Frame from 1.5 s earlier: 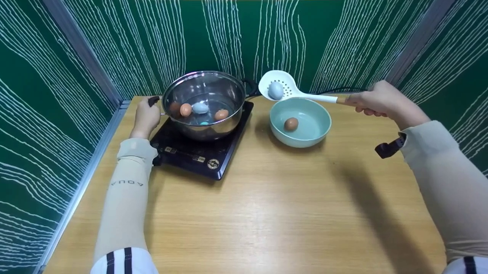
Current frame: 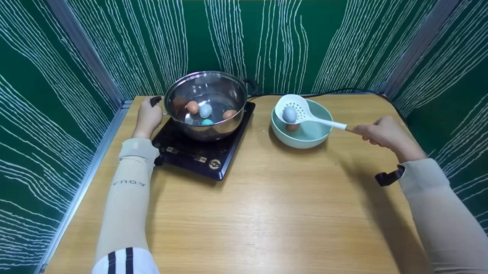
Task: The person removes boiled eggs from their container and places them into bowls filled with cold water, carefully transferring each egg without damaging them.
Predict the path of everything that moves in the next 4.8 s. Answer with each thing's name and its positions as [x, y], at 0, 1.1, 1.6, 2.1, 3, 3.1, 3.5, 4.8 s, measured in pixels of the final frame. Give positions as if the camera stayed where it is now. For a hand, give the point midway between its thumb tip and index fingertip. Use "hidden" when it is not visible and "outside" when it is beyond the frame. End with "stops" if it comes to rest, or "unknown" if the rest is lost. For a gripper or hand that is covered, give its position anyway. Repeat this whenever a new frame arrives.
white slotted spoon with wooden handle: [309, 117] [310, 125] [316, 114] [315, 106] [302, 88] [301, 87] [295, 82] [265, 77]
pale blue egg: [290, 114] [289, 133] stops
right hand: [364, 132] [368, 136] [373, 131] [369, 125] [360, 107] [358, 106] [354, 100] [326, 89]

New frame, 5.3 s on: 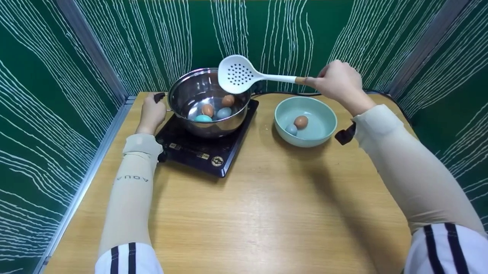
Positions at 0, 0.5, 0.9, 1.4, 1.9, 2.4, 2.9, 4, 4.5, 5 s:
white slotted spoon with wooden handle: [257, 75] [249, 80] [246, 83] [242, 87] [237, 88] [230, 95] [225, 108] [225, 101] [229, 96] [236, 91]
brown egg: [208, 110] [208, 110] [208, 110] [208, 110] [208, 110] [208, 110] [206, 118] [199, 103] [206, 97] [215, 92]
right hand: [318, 85] [306, 86] [303, 87] [294, 86] [286, 86] [275, 90] [271, 94] [273, 97] [280, 95] [289, 93]

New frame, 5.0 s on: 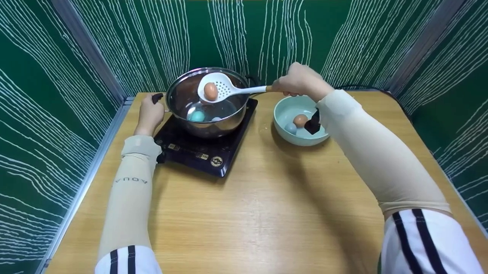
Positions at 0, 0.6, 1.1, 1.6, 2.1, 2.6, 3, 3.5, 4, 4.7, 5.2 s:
white slotted spoon with wooden handle: [234, 91] [243, 85] [251, 83] [257, 80] [265, 78] [270, 76] [276, 76] [286, 79] [296, 82] [306, 90] [313, 98]
brown egg: [210, 91] [219, 84] [226, 82] [234, 79] [242, 75] [251, 73] [256, 73] [266, 75] [276, 77] [288, 86] [299, 94]
right hand: [288, 91] [297, 87] [305, 87] [313, 85] [322, 84] [328, 83] [335, 84] [344, 88] [356, 93] [367, 105] [371, 115]

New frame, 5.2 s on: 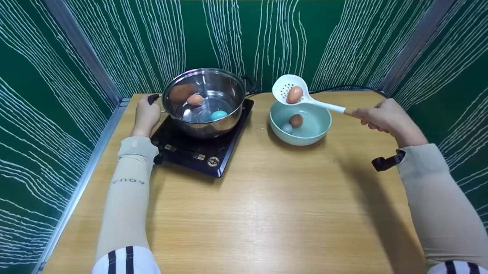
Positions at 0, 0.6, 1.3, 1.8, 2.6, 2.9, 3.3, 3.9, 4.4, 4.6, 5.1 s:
white slotted spoon with wooden handle: [308, 99] [311, 107] [310, 113] [308, 112] [310, 100] [309, 93] [307, 85] [299, 70] [288, 64] [282, 65] [268, 65]
brown egg: [294, 95] [296, 102] [286, 110] [280, 116] [286, 126] stops
right hand: [363, 116] [362, 124] [361, 130] [360, 131] [364, 122] [366, 114] [364, 106] [357, 91] [348, 84] [342, 84] [329, 81]

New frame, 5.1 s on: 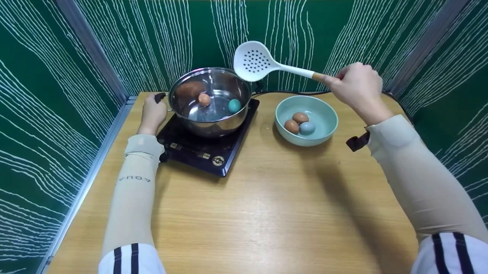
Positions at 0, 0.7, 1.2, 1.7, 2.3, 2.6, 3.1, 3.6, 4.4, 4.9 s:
white slotted spoon with wooden handle: [274, 65] [256, 73] [248, 83] [241, 84] [237, 83] [235, 84] [227, 93] [221, 105] [220, 104] [229, 90]
brown egg: [204, 100] [204, 100] [204, 100] [204, 100] [204, 100] [204, 100] [196, 112] hidden hidden hidden
right hand: [336, 82] [314, 86] [305, 91] [294, 89] [282, 88] [279, 88] [273, 93] [268, 97] [270, 97] [279, 89]

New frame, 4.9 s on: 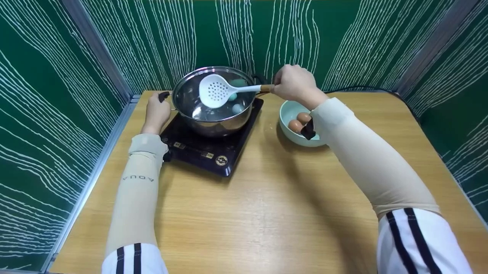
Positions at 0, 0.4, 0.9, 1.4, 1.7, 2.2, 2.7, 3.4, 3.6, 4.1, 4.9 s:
white slotted spoon with wooden handle: [232, 90] [231, 99] [226, 111] [223, 112] [221, 112] [224, 101] [230, 97] [240, 93] [244, 91] [256, 88] [275, 85]
brown egg: hidden hidden hidden [208, 119] [200, 114] [201, 97] [210, 96] [219, 92] [223, 91] [235, 87] [254, 83]
right hand: [283, 89] [281, 91] [274, 96] [275, 96] [275, 99] [278, 96] [288, 97] [296, 95] [301, 95] [314, 93] [335, 94]

